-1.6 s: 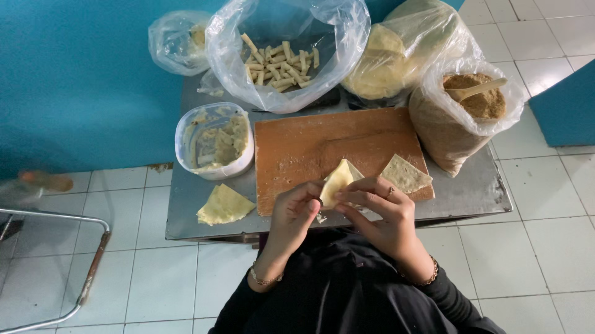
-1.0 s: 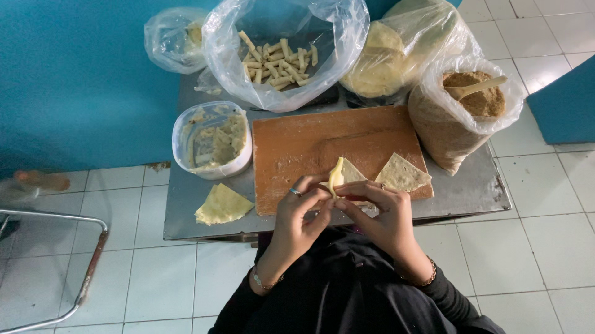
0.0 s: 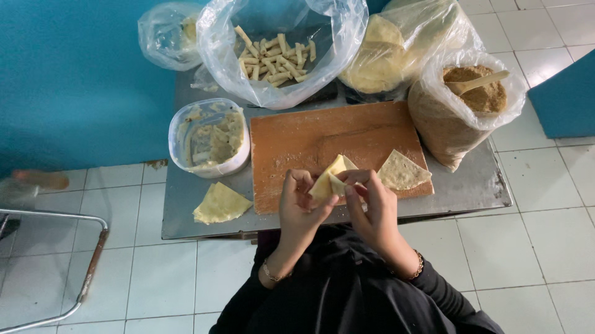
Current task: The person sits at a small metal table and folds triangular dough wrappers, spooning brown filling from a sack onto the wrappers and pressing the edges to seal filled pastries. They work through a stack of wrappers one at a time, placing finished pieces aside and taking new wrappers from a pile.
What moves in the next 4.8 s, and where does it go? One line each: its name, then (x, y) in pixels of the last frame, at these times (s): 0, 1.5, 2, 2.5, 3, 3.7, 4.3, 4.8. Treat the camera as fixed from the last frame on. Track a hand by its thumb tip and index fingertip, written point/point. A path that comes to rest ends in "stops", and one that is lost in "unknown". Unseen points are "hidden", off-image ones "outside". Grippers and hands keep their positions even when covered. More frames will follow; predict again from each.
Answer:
stack of triangular dough wrappers: (328, 179) (242, 173) (246, 175) (255, 175) (329, 179) (329, 181) (333, 186) (325, 184)
triangular dough wrapper: (338, 185) (324, 169) (285, 173) stops
left hand: (331, 197)/(312, 189) (227, 172)/(215, 172) (231, 174)/(218, 167) (238, 174)/(229, 168) (319, 198)/(313, 181) (324, 200)/(321, 180) (338, 206)/(327, 186) (313, 193)/(313, 185)
right hand: (351, 187)/(349, 182) (326, 169)/(329, 168) (276, 192)/(280, 185) (311, 163)/(310, 159) (325, 201)/(331, 184) (335, 201)/(333, 187) (342, 199)/(338, 194) (333, 206)/(332, 193)

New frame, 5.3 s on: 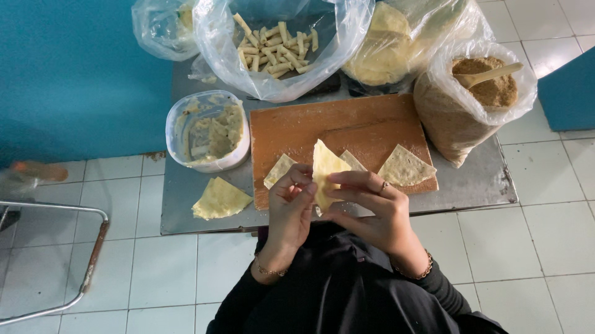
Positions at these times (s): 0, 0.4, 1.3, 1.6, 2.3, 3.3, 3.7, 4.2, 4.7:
stack of triangular dough wrappers: (326, 172) (322, 168) (320, 166) (316, 163) (315, 169) (333, 173) (336, 176) (334, 184) (330, 182)
left hand: (313, 185)/(310, 186) (309, 182)/(307, 181) (307, 177)/(305, 181) (306, 177)/(305, 180) (293, 175)/(297, 166) (328, 189)/(328, 185) (335, 191)/(331, 188) (326, 190)/(323, 186) (332, 194)/(320, 178)
right hand: (330, 213)/(330, 192) (327, 205)/(326, 198) (320, 207)/(324, 191) (323, 197)/(323, 189) (330, 201)/(334, 196) (337, 193)/(339, 185) (341, 189)/(343, 184) (346, 179)/(346, 177) (346, 186)/(343, 182)

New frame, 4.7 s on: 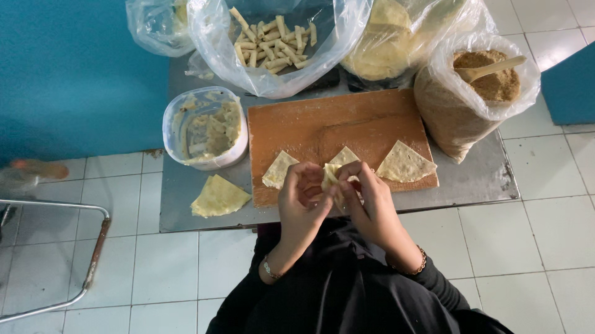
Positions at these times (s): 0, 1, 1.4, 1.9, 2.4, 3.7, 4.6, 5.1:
stack of triangular dough wrappers: (330, 178) (319, 182) (323, 180) (334, 187) (282, 169) (296, 165) (329, 169) (341, 171)
triangular dough wrapper: hidden (341, 179) (347, 177) (368, 177) (384, 157) (372, 123) stops
left hand: (332, 191)/(320, 175) (312, 180)/(305, 184) (321, 186)/(309, 190) (322, 193)/(314, 195) (264, 174)/(252, 178) (283, 170)/(271, 178) (319, 178)/(315, 176) (331, 193)/(329, 189)
right hand: (346, 183)/(343, 178) (349, 170)/(353, 171) (353, 180)/(360, 162) (366, 165)/(399, 158) (379, 152)/(401, 127) (383, 107)/(389, 97) (329, 189)/(331, 172) (337, 195)/(340, 178)

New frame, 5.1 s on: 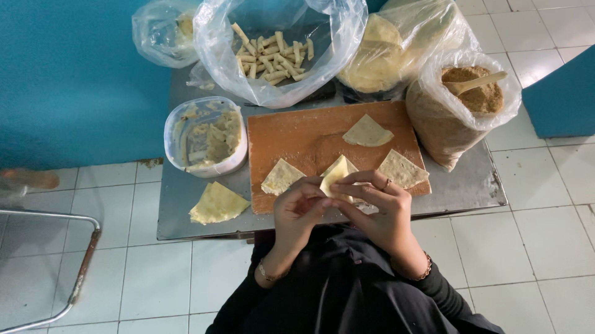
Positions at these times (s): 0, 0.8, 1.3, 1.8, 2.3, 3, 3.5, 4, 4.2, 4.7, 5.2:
stack of triangular dough wrappers: (337, 179) (339, 182) (325, 184) (329, 179) (332, 187) (265, 172) (254, 168) (217, 201) stops
triangular dough wrapper: hidden hidden hidden (342, 185) (355, 181) (354, 171) (303, 141) stops
left hand: (327, 201)/(326, 197) (327, 191)/(326, 187) (315, 189)/(311, 189) (327, 202)/(321, 196) (320, 199)/(311, 205) (242, 178)/(235, 174) (237, 176)/(231, 172) (202, 204)/(195, 206) (206, 209)/(199, 208) (218, 203)/(194, 195) (214, 203)/(191, 198)
right hand: (333, 203)/(336, 186) (350, 184)/(349, 177) (346, 185)/(345, 179) (329, 193)/(337, 178) (355, 173)/(361, 176) (363, 162)/(349, 160) (302, 144)/(309, 130) (320, 133)/(317, 130) (300, 131)/(286, 126) (225, 162)/(206, 143) (225, 166)/(202, 145)

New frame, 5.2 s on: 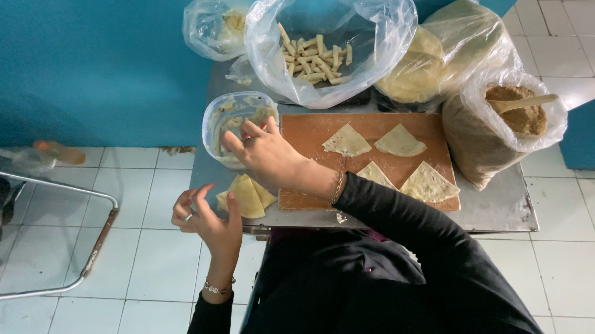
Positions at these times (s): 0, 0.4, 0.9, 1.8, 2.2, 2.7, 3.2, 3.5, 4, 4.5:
left hand: (233, 195)/(212, 187) (242, 199)/(227, 189) (316, 208)/(314, 185) (319, 204)/(319, 182) (320, 206)/(317, 189) (321, 206)/(318, 184) (374, 216)/(374, 187) (372, 215)/(373, 187) (376, 214)/(373, 187) (380, 217)/(375, 188)
right hand: (248, 160)/(230, 138) (253, 165)/(232, 139) (336, 170)/(319, 152) (330, 177)/(310, 153) (320, 203)/(307, 181) (366, 168)/(339, 148) (395, 190)/(374, 164) (389, 186)/(373, 167) (390, 190)/(368, 173) (424, 180)/(406, 159)

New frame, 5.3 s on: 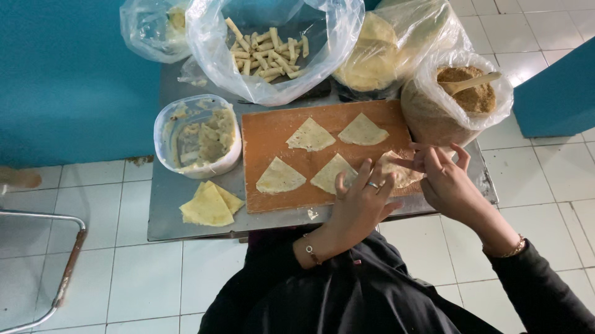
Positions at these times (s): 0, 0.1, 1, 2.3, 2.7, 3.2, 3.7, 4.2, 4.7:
left hand: (400, 204)/(391, 174) (400, 203)/(389, 174) (399, 203)/(392, 175) (398, 199)/(394, 172) (397, 198)/(392, 172) (397, 201)/(393, 174) (390, 211)/(393, 189) (393, 214)/(394, 201) (393, 211)/(392, 201)
right hand: (427, 178)/(414, 152) (429, 171)/(421, 155) (429, 170)/(411, 155) (420, 173)/(412, 156) (413, 178)/(397, 151) (403, 188)/(409, 170) (315, 145)/(291, 131) (246, 160)/(213, 138) (236, 154)/(215, 136)

